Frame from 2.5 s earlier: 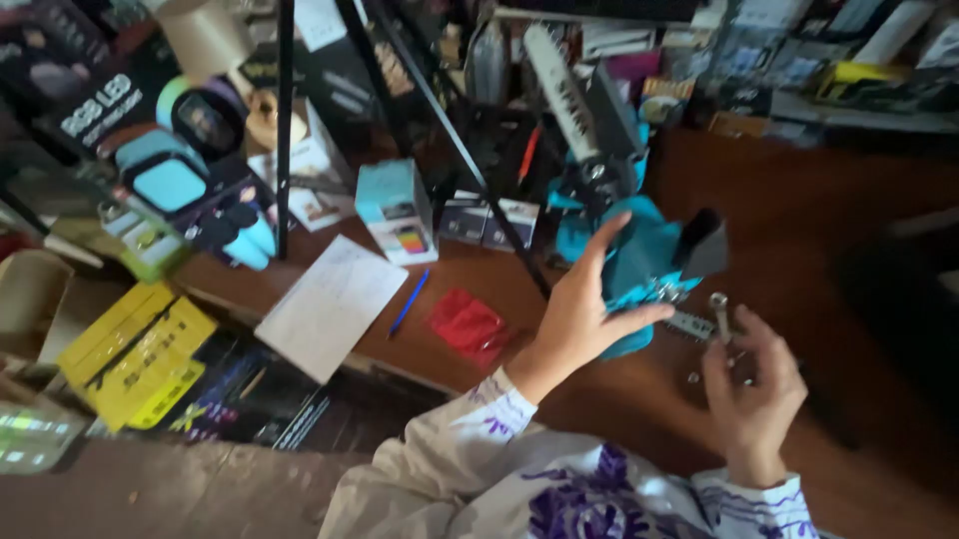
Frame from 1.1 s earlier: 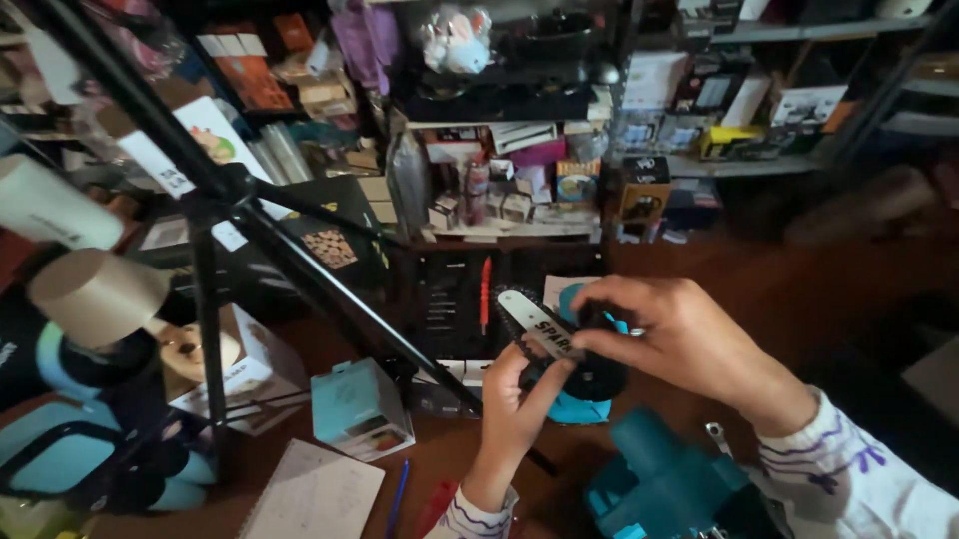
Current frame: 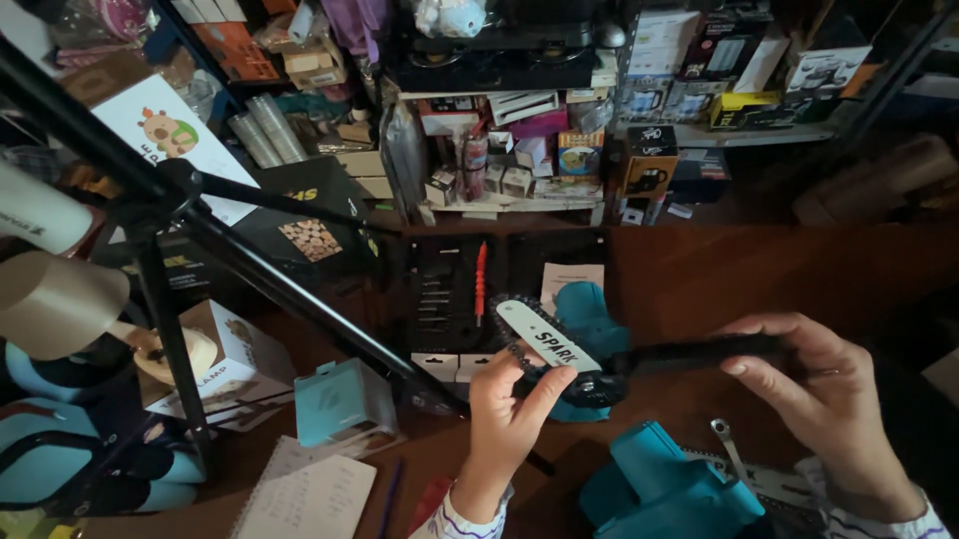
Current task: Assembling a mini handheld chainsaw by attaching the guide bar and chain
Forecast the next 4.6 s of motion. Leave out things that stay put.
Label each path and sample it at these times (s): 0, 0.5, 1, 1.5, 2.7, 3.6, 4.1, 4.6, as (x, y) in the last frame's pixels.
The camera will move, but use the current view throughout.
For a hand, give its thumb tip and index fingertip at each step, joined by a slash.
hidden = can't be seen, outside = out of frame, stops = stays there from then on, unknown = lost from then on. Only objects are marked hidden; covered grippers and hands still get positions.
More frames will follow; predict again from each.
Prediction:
assembled teal mini chainsaw with SPARK bar: (581, 364) (585, 365) (579, 364) (593, 367) (580, 372) (574, 372) (571, 377) (561, 371)
left hand: (569, 366)/(566, 370) (577, 359)/(579, 334) (567, 365)/(566, 361) (582, 367)/(583, 357) (566, 368)/(563, 359) (555, 367)/(557, 351) (546, 359)/(539, 349) (549, 368)/(535, 373)
right hand: (728, 365)/(735, 332) (722, 365)/(729, 328) (724, 363)/(731, 327) (727, 369)/(730, 334) (725, 363)/(726, 330) (722, 364)/(726, 334) (718, 362)/(723, 323) (638, 369)/(637, 313)

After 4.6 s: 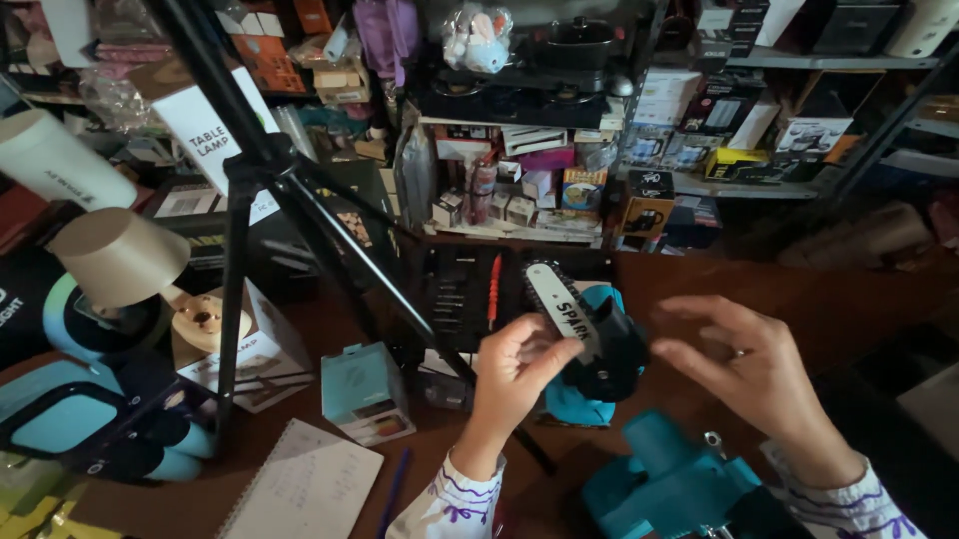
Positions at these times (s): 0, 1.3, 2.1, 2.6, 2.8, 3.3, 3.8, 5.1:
assembled teal mini chainsaw with SPARK bar: (590, 350) (585, 355) (584, 351) (583, 350) (589, 350) (596, 352) (602, 342) (736, 275)
left hand: (580, 347)/(566, 351) (570, 365)/(566, 354) (570, 345)/(562, 335) (561, 360)/(547, 309) (594, 411)/(559, 334) (623, 399)/(577, 340) (634, 390)/(582, 334) (763, 318)/(722, 270)
right hand: (659, 352)/(659, 305) (609, 358)/(613, 325) (608, 360)/(608, 330) (662, 363)/(668, 308) (735, 380)/(743, 340) (623, 394)/(635, 321) (616, 399)/(626, 315) (735, 331)/(769, 277)

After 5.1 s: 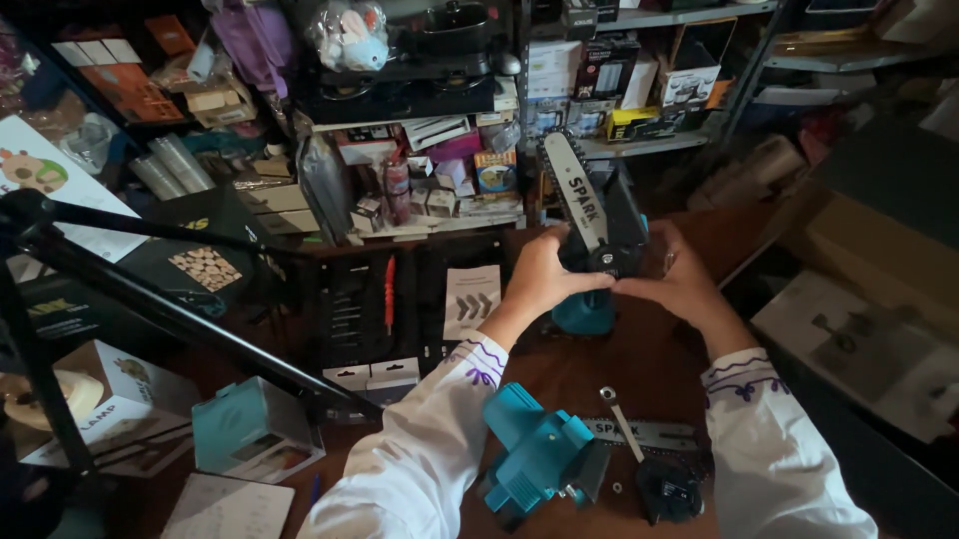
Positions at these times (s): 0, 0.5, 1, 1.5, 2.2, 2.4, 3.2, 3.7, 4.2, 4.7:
assembled teal mini chainsaw with SPARK bar: (596, 243) (595, 248) (618, 238) (594, 248) (598, 297) stops
teal chainsaw body without bar: (536, 451) (536, 451) (536, 451) (536, 451) (536, 451) (536, 451) (536, 451) (536, 451) (536, 451) (558, 480)
left hand: (618, 282)/(583, 240) (621, 291)/(580, 247) (640, 283)/(602, 238) (619, 296)/(579, 245) (475, 358)/(466, 317) outside outside outside outside outside
right hand: (613, 295)/(634, 236) (615, 295)/(637, 236) (631, 288)/(662, 226) (611, 297)/(634, 237) (769, 405)/(802, 375) outside outside outside/(643, 471) outside/(627, 517) outside

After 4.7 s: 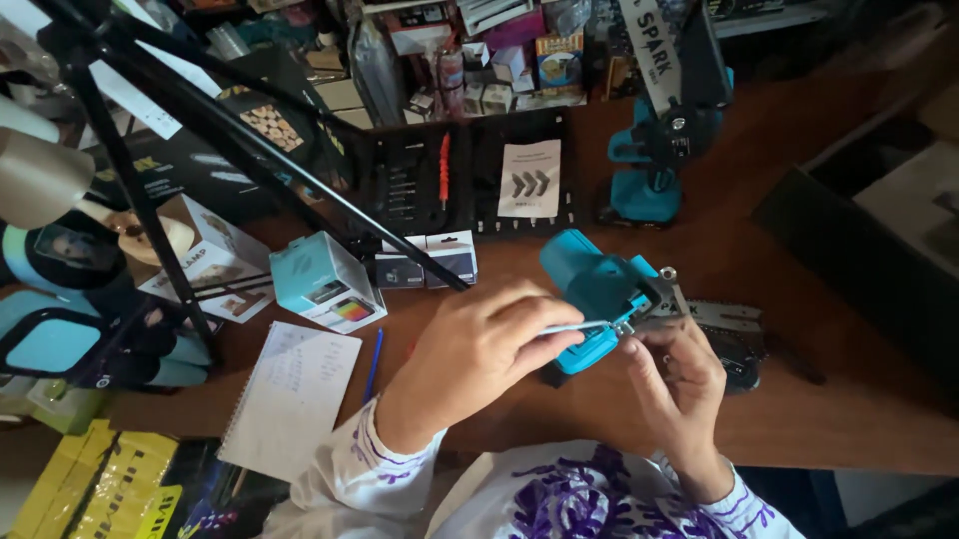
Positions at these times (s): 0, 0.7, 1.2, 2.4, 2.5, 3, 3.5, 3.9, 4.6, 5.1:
small silver screwdriver: (575, 326) (540, 313) (546, 311) (569, 318) (568, 316) (567, 318) (572, 320) (561, 321) (573, 317) (571, 318)
left hand: (579, 337)/(574, 322) (538, 325)/(515, 288) (544, 326)/(528, 296) (577, 334)/(565, 299) (578, 333)/(565, 303) (573, 329)/(567, 305) (575, 329)/(582, 311) (573, 331)/(583, 319) (583, 325)/(571, 305) (571, 326)/(579, 304)
right hand: (630, 340)/(630, 345) (621, 330)/(635, 345) (615, 327)/(628, 327) (616, 330)/(631, 344) stops

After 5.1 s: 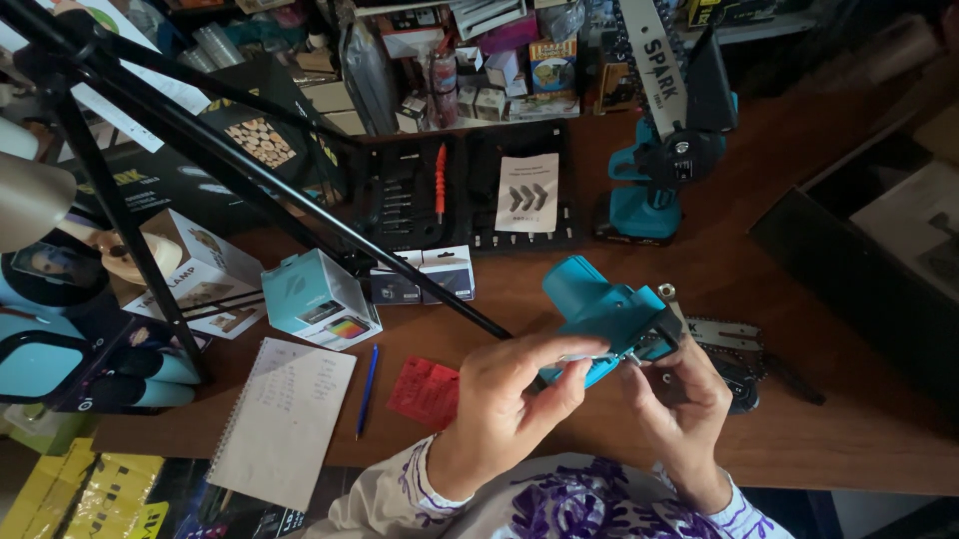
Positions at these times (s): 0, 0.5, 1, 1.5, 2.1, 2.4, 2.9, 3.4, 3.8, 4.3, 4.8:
left hand: (587, 365)/(596, 343) (580, 366)/(573, 341) (581, 368)/(576, 344) (588, 364)/(585, 339) (592, 370)/(581, 348) (602, 375)/(579, 355) (601, 371)/(568, 353) (575, 366)/(598, 348) (588, 377)/(572, 359) (609, 394)/(589, 364) (608, 385)/(609, 355)

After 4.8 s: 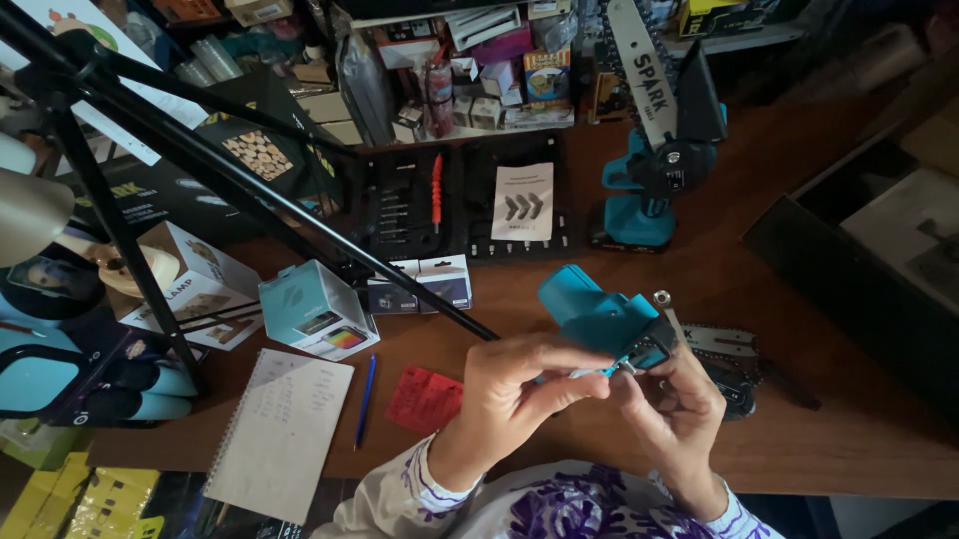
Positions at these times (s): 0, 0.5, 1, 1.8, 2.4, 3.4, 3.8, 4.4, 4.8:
small silver screwdriver: (592, 373) (590, 367) (583, 373) (583, 368) (583, 370) (577, 358) (575, 368) stops
left hand: (605, 392)/(605, 361) (589, 380)/(587, 360) (600, 386)/(594, 365) (583, 381)/(599, 358) (607, 386)/(591, 360) (588, 372)/(582, 354) (599, 389)/(569, 364) (589, 384)/(585, 362) (585, 382)/(582, 364)

